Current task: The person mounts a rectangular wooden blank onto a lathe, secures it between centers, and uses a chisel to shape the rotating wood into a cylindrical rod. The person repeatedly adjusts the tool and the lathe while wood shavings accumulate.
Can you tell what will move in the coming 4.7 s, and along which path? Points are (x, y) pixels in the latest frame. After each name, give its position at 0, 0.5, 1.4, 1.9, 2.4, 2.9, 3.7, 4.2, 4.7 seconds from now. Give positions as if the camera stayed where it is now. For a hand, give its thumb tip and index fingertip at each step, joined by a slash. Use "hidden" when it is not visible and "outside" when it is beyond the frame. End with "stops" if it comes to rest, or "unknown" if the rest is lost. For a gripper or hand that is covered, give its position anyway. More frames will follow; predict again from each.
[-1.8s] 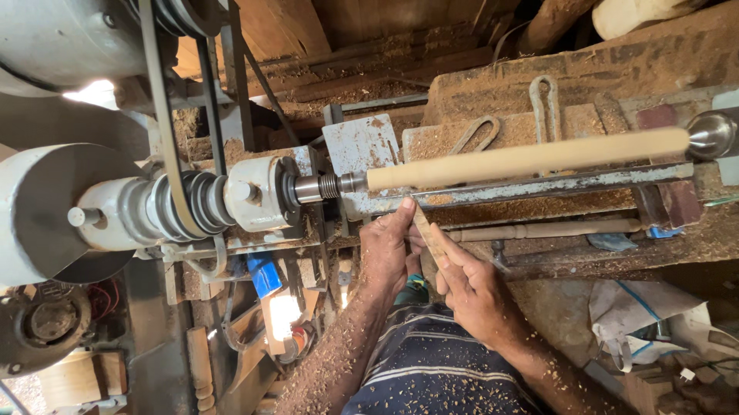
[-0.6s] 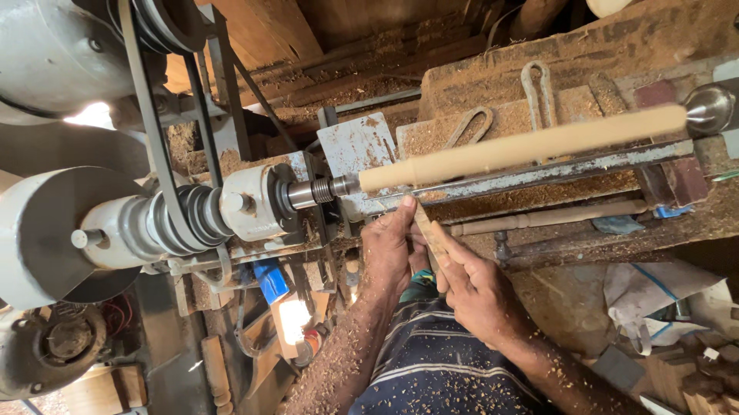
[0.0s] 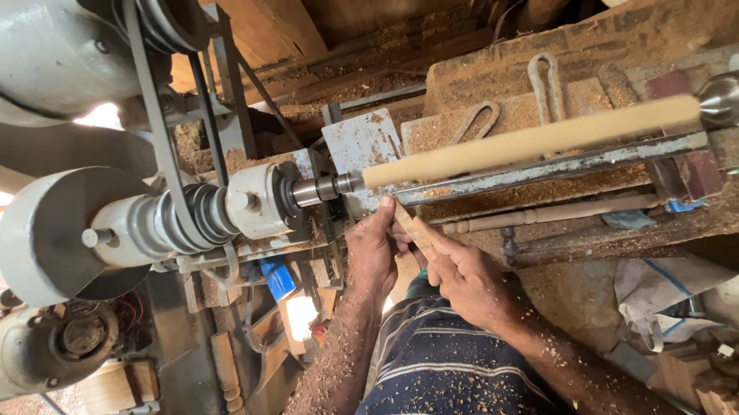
wooden-handled turning chisel: (416, 234) (436, 230) (413, 234) (412, 233) (454, 231) (443, 229) (457, 226) (441, 227) (417, 234)
left hand: (387, 202)/(403, 221) (414, 195)/(428, 216) (383, 202)/(397, 219) (384, 204)/(399, 216) (431, 200)/(442, 216) (419, 201)/(431, 217) (434, 196)/(444, 216) (414, 200)/(426, 216) (385, 206)/(397, 219)
right hand: (429, 254)/(418, 219) (444, 254)/(436, 223) (426, 255)/(414, 220) (430, 255)/(414, 219) (464, 255)/(456, 221) (459, 250)/(445, 216) (469, 251)/(459, 216) (455, 250)/(443, 216) (435, 254)/(415, 216)

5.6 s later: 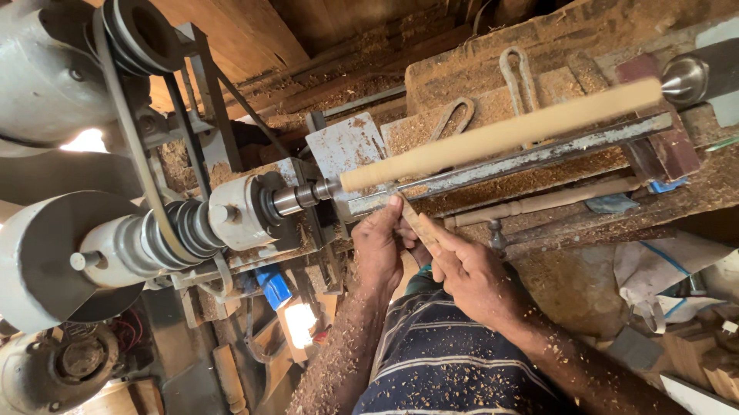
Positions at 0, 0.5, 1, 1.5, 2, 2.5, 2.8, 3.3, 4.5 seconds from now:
wooden-handled turning chisel: (421, 229) (432, 229) (407, 233) (390, 236) (388, 230) (420, 227) (435, 228) (463, 229) (460, 225)
left hand: (394, 203)/(406, 214) (407, 199)/(419, 214) (377, 208)/(390, 222) (359, 214)/(372, 224) (354, 213)/(369, 223) (386, 204)/(399, 215) (406, 201)/(417, 214) (439, 198)/(448, 216) (442, 194)/(450, 214)
right hand: (434, 250)/(422, 217) (438, 249)/(430, 215) (425, 257)/(409, 221) (409, 256)/(389, 221) (401, 244)/(380, 218) (437, 248)/(416, 213) (451, 250)/(434, 215) (474, 252)/(465, 218) (469, 251)/(461, 219)

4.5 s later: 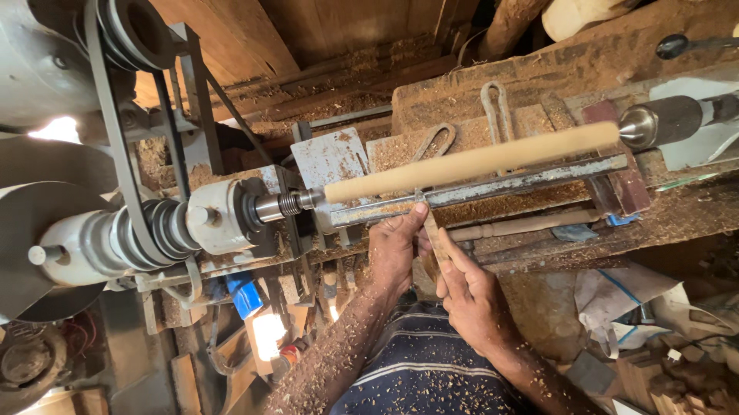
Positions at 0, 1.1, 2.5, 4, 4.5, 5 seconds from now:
wooden-handled turning chisel: (436, 240) (426, 237) (408, 238) (446, 238) (458, 236) (449, 234)
left hand: (421, 208)/(427, 228) (407, 207)/(415, 226) (384, 212)/(394, 228) (425, 211)/(435, 225) (439, 205)/(446, 226) (427, 204)/(437, 221)
right hand: (444, 265)/(438, 233) (434, 264)/(431, 230) (424, 263)/(411, 226) (459, 260)/(451, 228) (465, 260)/(460, 230) (461, 255)/(451, 223)

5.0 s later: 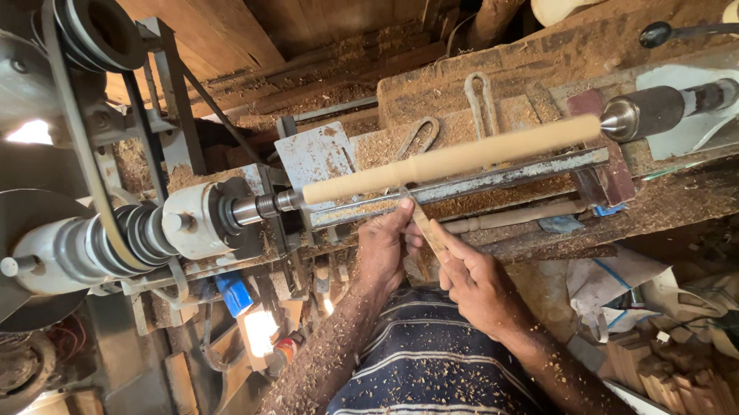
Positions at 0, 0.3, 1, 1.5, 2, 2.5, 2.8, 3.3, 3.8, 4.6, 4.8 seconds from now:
wooden-handled turning chisel: (430, 234) (421, 235) (433, 235) (417, 236) (393, 242) (378, 243) (367, 244) (415, 234) (440, 232) (455, 230) (454, 231)
left hand: (407, 204)/(418, 220) (397, 205)/(408, 222) (414, 202)/(421, 222) (392, 206)/(403, 223) (364, 214)/(376, 227) (345, 218)/(356, 228) (333, 221)/(346, 232) (385, 208)/(397, 224) (417, 202)/(426, 218) (429, 199)/(440, 215) (429, 201)/(442, 214)
right hand: (441, 256)/(432, 223) (433, 255)/(423, 223) (437, 259)/(432, 225) (427, 259)/(417, 225) (411, 265)/(395, 227) (395, 264)/(378, 229) (382, 261)/(364, 227) (435, 255)/(417, 221) (456, 257)/(445, 222) (469, 252)/(458, 219) (471, 252)/(459, 220)

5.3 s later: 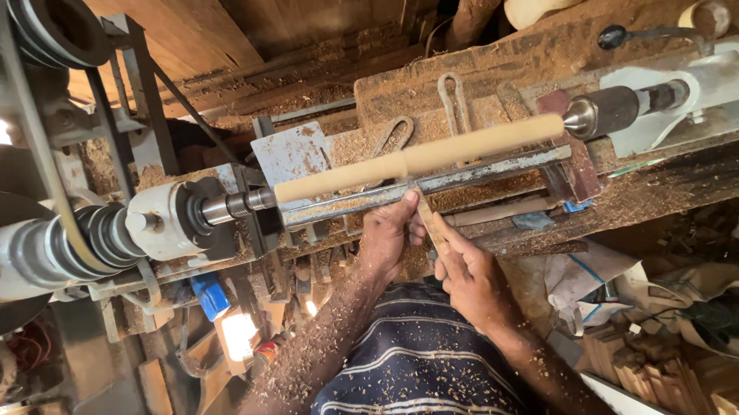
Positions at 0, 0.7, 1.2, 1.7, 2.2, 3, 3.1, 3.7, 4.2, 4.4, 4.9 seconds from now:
wooden-handled turning chisel: (433, 227) (420, 225) (439, 227) (443, 225) (436, 225) (415, 229) (412, 228) (393, 232) (431, 225) (441, 225) (454, 216)
left hand: (412, 196)/(422, 213) (395, 198)/(408, 212) (421, 197)/(430, 213) (420, 195)/(432, 213) (414, 197)/(424, 215) (390, 200)/(400, 217) (386, 201)/(396, 218) (365, 205)/(376, 218) (411, 195)/(419, 210) (422, 193)/(429, 209) (426, 193)/(437, 206)
right hand: (441, 247)/(435, 217) (434, 245)/(423, 215) (447, 251)/(442, 221) (453, 245)/(446, 214) (446, 247)/(438, 217) (427, 252)/(418, 217) (424, 252)/(414, 218) (412, 256)/(397, 218) (438, 249)/(435, 215) (447, 250)/(445, 217) (473, 242)/(457, 206)

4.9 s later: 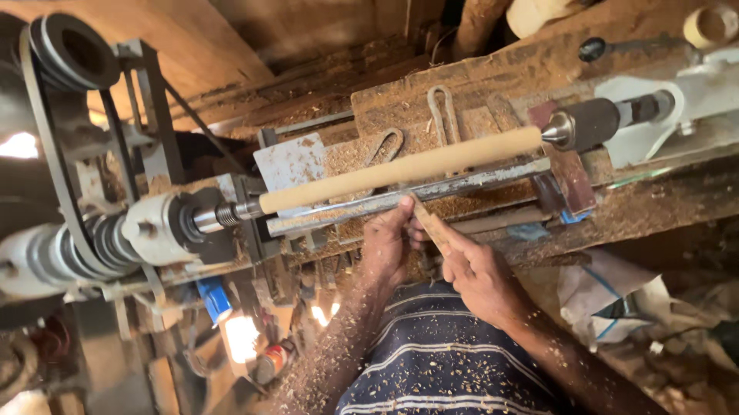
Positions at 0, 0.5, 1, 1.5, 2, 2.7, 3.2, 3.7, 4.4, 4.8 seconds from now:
wooden-handled turning chisel: (431, 226) (444, 231) (446, 232) (435, 226) (447, 226) (440, 227) (432, 230) (448, 229) (407, 239) (393, 242)
left hand: (405, 202)/(417, 215) (424, 204)/(433, 219) (426, 200)/(437, 218) (412, 202)/(423, 217) (431, 197)/(441, 212) (419, 200)/(431, 216) (411, 203)/(422, 220) (429, 199)/(439, 216) (384, 214)/(396, 229) (368, 218)/(382, 231)
right hand: (447, 252)/(432, 216) (458, 261)/(450, 227) (457, 253)/(450, 223) (447, 246)/(438, 218) (454, 251)/(452, 221) (448, 252)/(445, 219) (442, 255)/(438, 223) (453, 252)/(451, 221) (419, 264)/(413, 233) (408, 265)/(400, 233)

